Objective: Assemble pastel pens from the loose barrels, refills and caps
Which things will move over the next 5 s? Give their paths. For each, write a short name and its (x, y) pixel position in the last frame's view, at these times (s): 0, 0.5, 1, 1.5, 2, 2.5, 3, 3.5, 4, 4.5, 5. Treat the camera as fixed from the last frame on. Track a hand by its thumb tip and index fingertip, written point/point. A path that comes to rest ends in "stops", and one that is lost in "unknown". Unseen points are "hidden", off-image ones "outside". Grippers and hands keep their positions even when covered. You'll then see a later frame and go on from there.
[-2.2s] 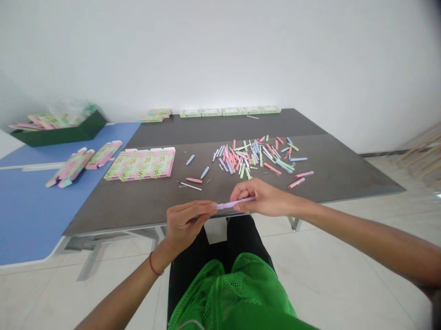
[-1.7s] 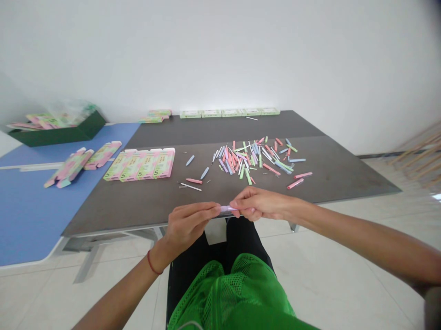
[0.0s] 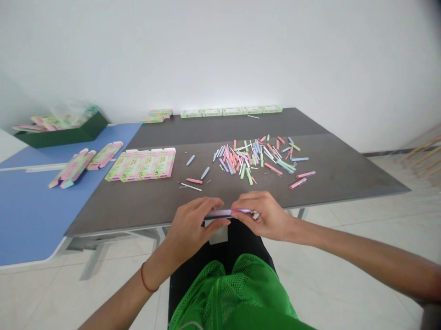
purple tapered front pen barrel: (218, 214) (226, 216) (222, 212) (221, 212) (222, 214) (221, 206) (219, 203) (219, 204) (225, 205) stops
purple rear pen barrel with clip: (244, 212) (245, 216) (248, 210) (249, 210) (247, 212) (250, 199) (246, 191) (244, 191) (242, 181) (240, 184) (237, 184)
left hand: (228, 218)/(224, 210) (228, 213)/(221, 231) (229, 216)/(230, 213) (231, 220)/(228, 215) (225, 207)/(216, 230) (220, 209)/(221, 216) (214, 205)/(218, 213) (216, 205)/(219, 213) (221, 208)/(227, 216) stops
right hand: (233, 214)/(230, 217) (233, 219)/(232, 226) (235, 213)/(236, 222) (237, 213)/(235, 220) (236, 215)/(232, 220) (242, 209)/(241, 203) (251, 195)/(246, 190) (246, 195)/(241, 191) (239, 190)/(247, 170) (236, 191)/(242, 174) (234, 184)/(243, 176)

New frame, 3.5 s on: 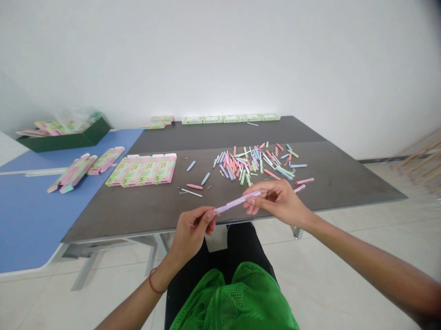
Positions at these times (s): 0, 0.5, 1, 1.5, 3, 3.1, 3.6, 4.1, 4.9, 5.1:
purple rear pen barrel with clip: (245, 198) (243, 188) (240, 190) (237, 191) (243, 201) (244, 202) (240, 207) (238, 211) stops
left hand: (216, 211)/(219, 219) (222, 215)/(228, 222) (223, 217)/(228, 223) (222, 215)/(227, 221) (222, 213)/(223, 222) (223, 214)/(224, 223) (222, 216)/(225, 222) (219, 220)/(220, 212) (213, 222)/(219, 220) (211, 217)/(212, 220)
right hand: (246, 202)/(242, 198) (240, 197)/(247, 177) (237, 198)/(243, 181) (235, 191)/(243, 183) (246, 205)/(251, 200) (245, 205)/(249, 201) (245, 208)/(248, 206) (241, 208)/(248, 211) (240, 212)/(246, 213) (241, 213)/(245, 214)

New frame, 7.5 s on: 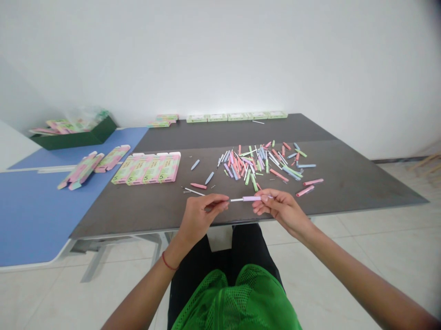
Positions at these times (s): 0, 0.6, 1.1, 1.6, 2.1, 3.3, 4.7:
purple rear pen barrel with clip: (258, 198) (259, 200) (258, 211) (263, 198) (260, 179) (255, 195) (264, 194)
white pen refill: (238, 200) (238, 204) (236, 213) (224, 206) (227, 202) stops
left hand: (228, 205)/(229, 201) (228, 209)/(229, 211) (234, 215)/(234, 218) (213, 211)/(213, 212) (217, 208)/(219, 210) (234, 215)/(237, 208) (222, 204)/(222, 204)
right hand: (260, 197)/(255, 198) (259, 199)/(256, 200) (244, 217)/(237, 212) (254, 200)/(249, 202) (260, 173)/(257, 167) (252, 195)/(244, 194) (264, 196)/(259, 189)

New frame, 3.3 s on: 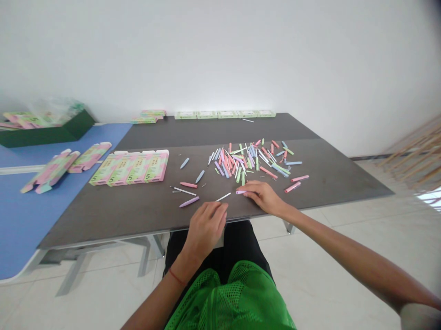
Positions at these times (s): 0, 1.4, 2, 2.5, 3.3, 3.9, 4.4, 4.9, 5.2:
purple rear pen barrel with clip: (245, 192) (254, 192) stops
white pen refill: (220, 199) (219, 199) (203, 190) (199, 187) stops
pink rear pen barrel: hidden hidden hidden (226, 166) (225, 167) (220, 168) (215, 190) stops
left hand: (225, 214)/(228, 207) (213, 203)/(213, 203) (195, 192)/(196, 194) (215, 205)/(225, 201) (240, 260)/(241, 261) (244, 264)/(241, 261) (244, 260)/(240, 259) (250, 259)/(248, 259) (239, 265)/(229, 257)
right hand: (243, 193)/(235, 192) (254, 193)/(250, 187) (259, 183)/(251, 180) (246, 142)/(242, 139) (224, 172)/(231, 174) (221, 174)/(229, 179) (219, 195)/(221, 188) (232, 159)/(232, 158) (240, 152)/(239, 153)

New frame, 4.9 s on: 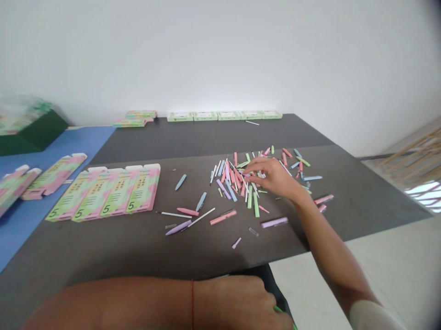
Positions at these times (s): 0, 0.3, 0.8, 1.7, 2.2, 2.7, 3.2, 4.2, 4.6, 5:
pink rear pen barrel: (223, 217) (223, 217) (221, 218) (267, 158) (269, 152) (264, 161) (269, 158) (292, 148) (290, 148) (288, 149)
white pen refill: hidden hidden hidden hidden hidden hidden (249, 173) (269, 155) (267, 155) (265, 155)
left hand: outside outside/(245, 319) outside/(250, 316) (249, 204)/(256, 200) (252, 180)/(253, 180) (250, 174)/(248, 174) (247, 179)/(245, 186) (236, 183)/(238, 185) (237, 188)/(238, 192) (238, 190)/(238, 194)
right hand: (243, 180)/(243, 178) (252, 169)/(250, 169) (217, 228)/(220, 222) (264, 156)/(263, 158) (269, 151)/(267, 156) (247, 162)/(247, 169) (250, 159)/(253, 167) (271, 151)/(271, 148) stops

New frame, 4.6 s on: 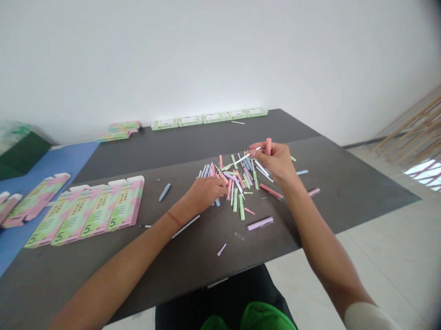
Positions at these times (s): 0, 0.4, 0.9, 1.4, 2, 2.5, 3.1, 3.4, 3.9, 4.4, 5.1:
pink rear pen barrel: (269, 148) (267, 149) (269, 149) (274, 150) (272, 150) (259, 157) (241, 162) (240, 171) (243, 176) (230, 176) (239, 164)
white pen refill: (247, 157) (245, 157) (239, 158) (240, 155) (238, 156) (229, 165) (224, 173) (226, 180) (225, 176) (218, 176) (235, 185)
left hand: (223, 192)/(225, 196) (225, 194)/(225, 198) (209, 169)/(210, 166) (214, 163)/(214, 160) (215, 164)/(214, 161) (218, 167)/(218, 166) (212, 172)/(212, 173) (214, 178)/(214, 179) (213, 174)/(212, 175) (223, 177)/(225, 177) (221, 183)/(223, 186)
right hand: (249, 153)/(251, 149) (247, 153)/(249, 150) (247, 152)/(248, 155) (250, 152)/(252, 153) (249, 152)/(250, 154) (234, 167)/(238, 165) (241, 162)/(232, 157) (236, 175)/(234, 174) (241, 184)/(237, 180) (222, 179)/(220, 184) (233, 164)/(231, 167)

